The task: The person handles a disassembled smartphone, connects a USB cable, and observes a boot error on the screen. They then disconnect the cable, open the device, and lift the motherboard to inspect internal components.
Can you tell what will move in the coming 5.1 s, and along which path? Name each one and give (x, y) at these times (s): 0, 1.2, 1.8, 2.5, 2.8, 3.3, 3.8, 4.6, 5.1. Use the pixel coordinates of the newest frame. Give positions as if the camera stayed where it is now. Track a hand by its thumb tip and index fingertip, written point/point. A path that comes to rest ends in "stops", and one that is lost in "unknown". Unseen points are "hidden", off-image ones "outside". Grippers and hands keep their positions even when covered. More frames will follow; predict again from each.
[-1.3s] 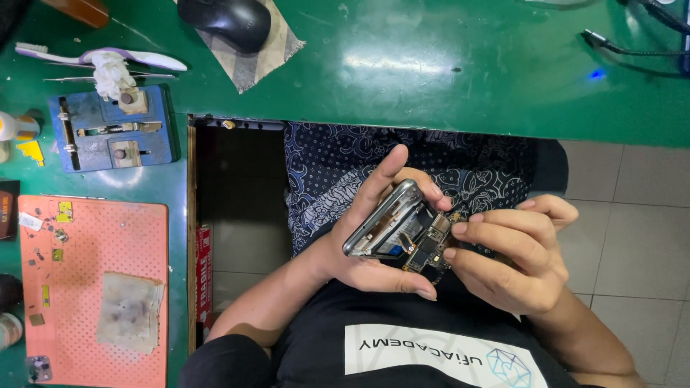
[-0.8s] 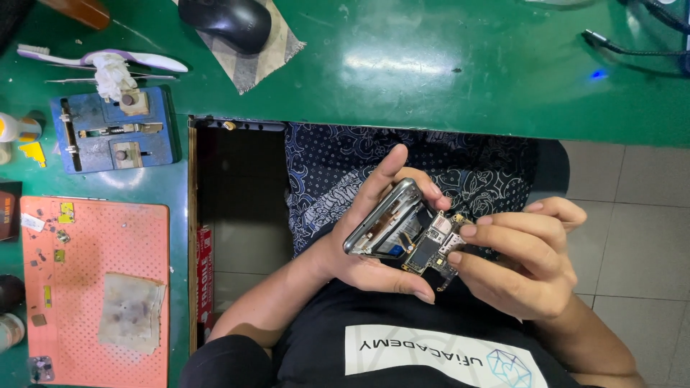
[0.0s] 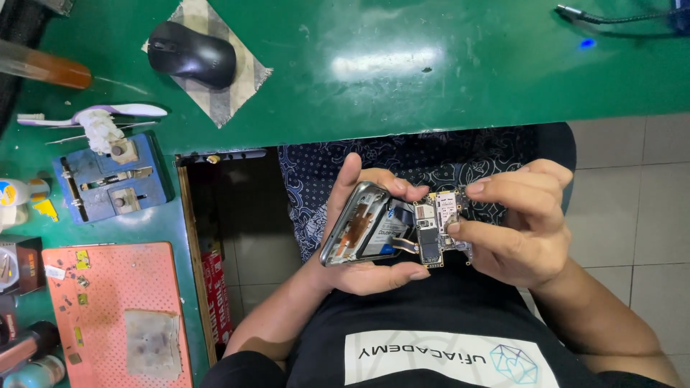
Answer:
opened smartphone: (364, 226) (360, 218) (362, 219) (394, 234) (398, 245) (400, 248) (407, 246) (396, 234) (394, 231)
phone motherboard: (442, 227) (435, 224) (436, 225) (399, 259) (389, 218) (391, 204) (406, 202) (386, 195) (383, 199)
left hand: (418, 268)/(355, 161) (412, 261)/(351, 153) (408, 261)/(353, 155) (339, 209)/(411, 146) (343, 211)/(415, 149) (347, 211)/(417, 152) (406, 214)/(418, 156) (396, 223)/(399, 146) (398, 224)/(417, 173)
right hand: (462, 220)/(453, 227) (458, 229)/(447, 223) (456, 229)/(446, 224) (435, 251)/(405, 238) (425, 216)/(399, 203) (422, 197)/(411, 184) (424, 201)/(417, 173) (447, 206)/(446, 172) (420, 246)/(416, 206)

